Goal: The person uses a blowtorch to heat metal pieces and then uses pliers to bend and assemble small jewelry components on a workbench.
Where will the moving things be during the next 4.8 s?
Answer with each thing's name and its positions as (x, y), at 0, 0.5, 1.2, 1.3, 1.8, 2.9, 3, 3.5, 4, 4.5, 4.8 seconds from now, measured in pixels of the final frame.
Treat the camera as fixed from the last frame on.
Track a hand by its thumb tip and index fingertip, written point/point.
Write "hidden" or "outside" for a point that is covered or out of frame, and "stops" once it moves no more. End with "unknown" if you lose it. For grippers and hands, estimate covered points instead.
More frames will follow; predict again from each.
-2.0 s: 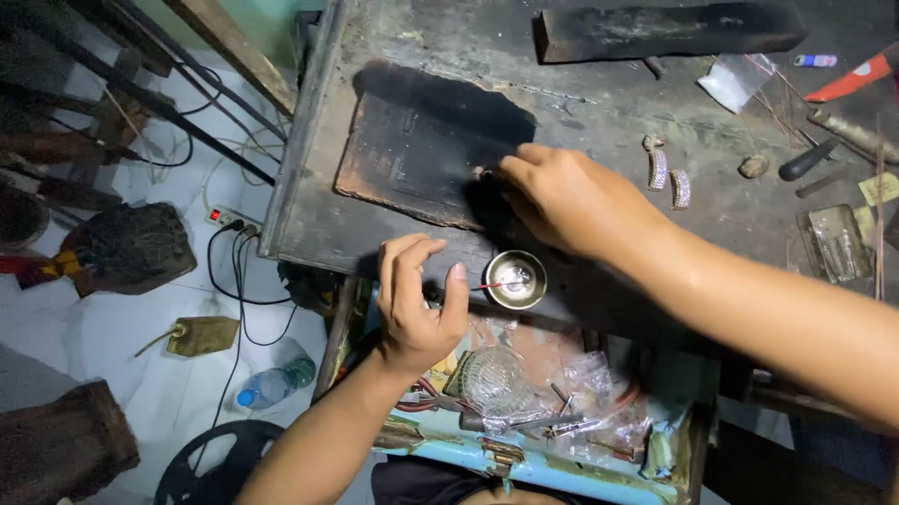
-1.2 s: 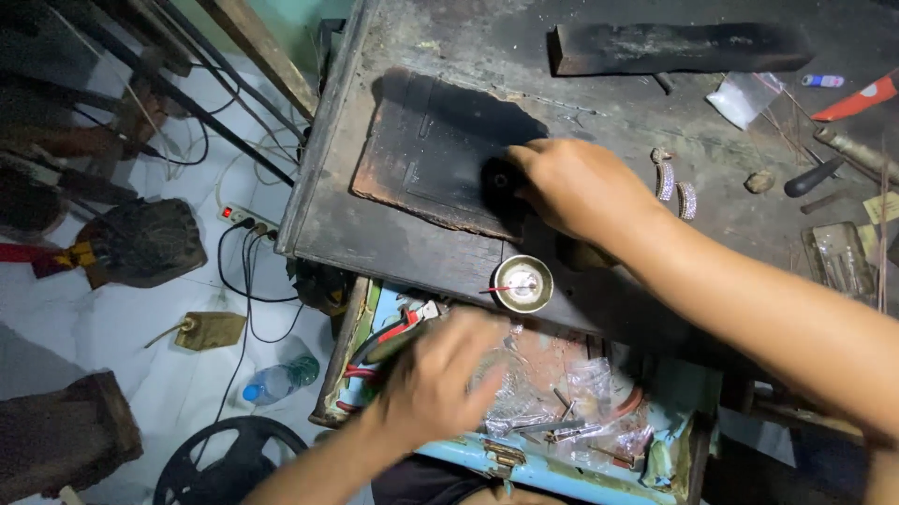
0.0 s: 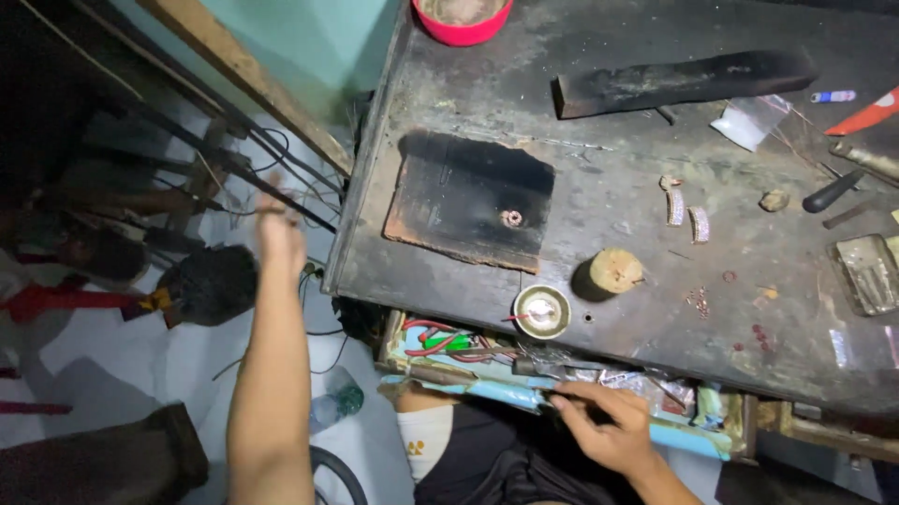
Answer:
metal blowtorch: (277, 205) (201, 231) (338, 373) (426, 377) (590, 367) (566, 384) (560, 387) (560, 379) (506, 361) (491, 358) (494, 359)
green lighter: (447, 341) (447, 341) (447, 341) (447, 341) (462, 345) (510, 333) (531, 310) (498, 359) (431, 363) stops
left hand: (285, 202)/(275, 179) (210, 234)/(209, 230) (398, 409)/(408, 396) (433, 402)/(455, 392) (463, 351)/(463, 334) (512, 287)/(522, 340) (532, 268)/(533, 309) (498, 333)/(512, 364) (506, 399)/(508, 389) (490, 394)/(482, 363) (489, 400)/(488, 365)
right hand: (555, 399)/(560, 391) (570, 413)/(575, 400) (431, 445)/(444, 455) (447, 416)/(433, 412) (570, 420)/(552, 408) (549, 451)/(580, 384) (544, 455)/(576, 388) (540, 445)/(575, 374) (496, 431)/(519, 356) (462, 500)/(452, 492) outside/(450, 494)

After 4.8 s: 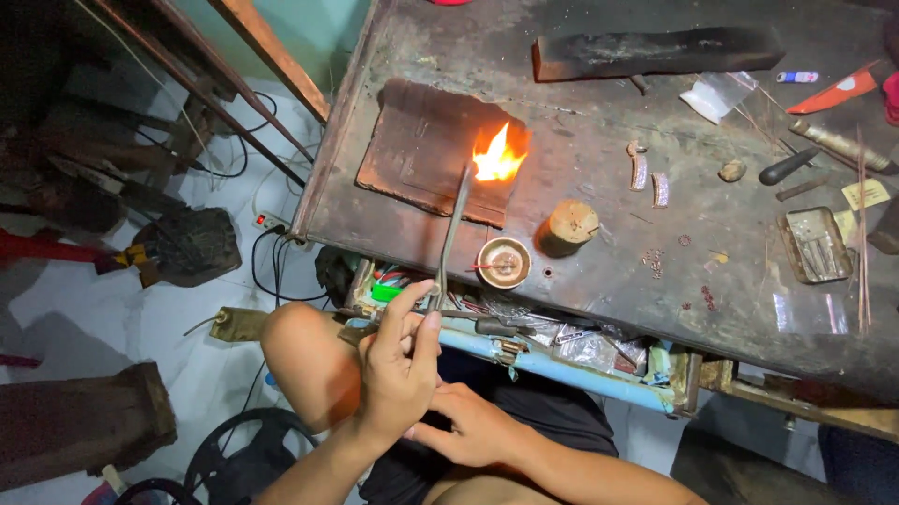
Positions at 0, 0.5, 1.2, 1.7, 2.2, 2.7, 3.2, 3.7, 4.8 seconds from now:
left hand: (432, 319)/(434, 286) (431, 310)/(430, 276) (432, 312)/(433, 277) (433, 318)/(436, 281) (428, 309)/(432, 271) stops
right hand: (405, 430)/(397, 420) (404, 444)/(392, 402) (468, 391)/(461, 336) (547, 323)/(546, 314) stops

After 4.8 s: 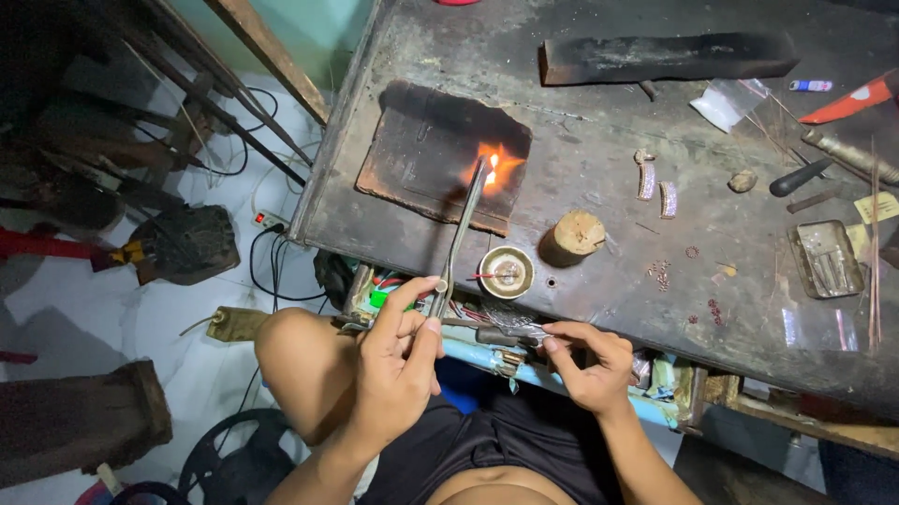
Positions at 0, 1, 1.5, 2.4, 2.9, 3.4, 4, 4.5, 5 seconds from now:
right hand: (548, 337)/(546, 331) (545, 338)/(545, 330) (547, 338)/(544, 330) (547, 338)/(543, 329) (547, 340)/(545, 331) (440, 433)/(426, 371) (410, 468)/(395, 400) (416, 471)/(396, 390) (421, 482)/(403, 376)

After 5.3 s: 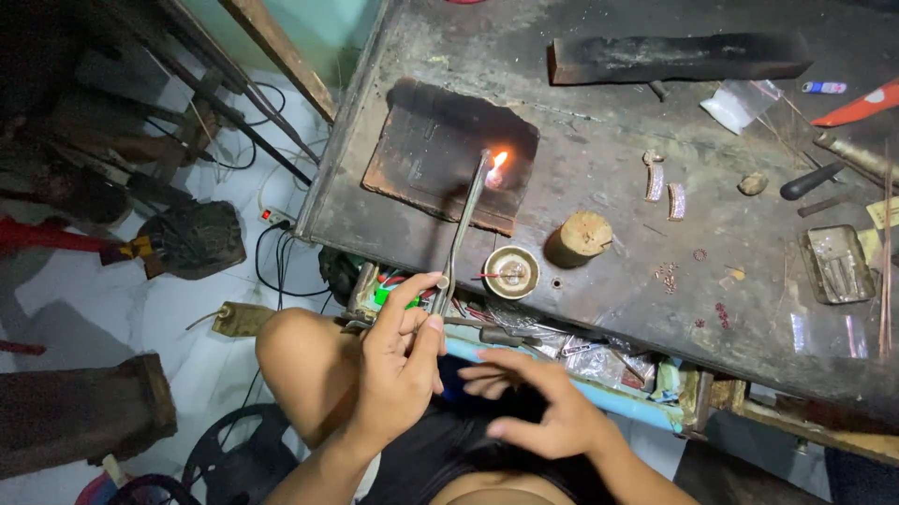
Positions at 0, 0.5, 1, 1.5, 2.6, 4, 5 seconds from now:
right hand: (488, 431)/(478, 352) (542, 355)/(536, 331) stops

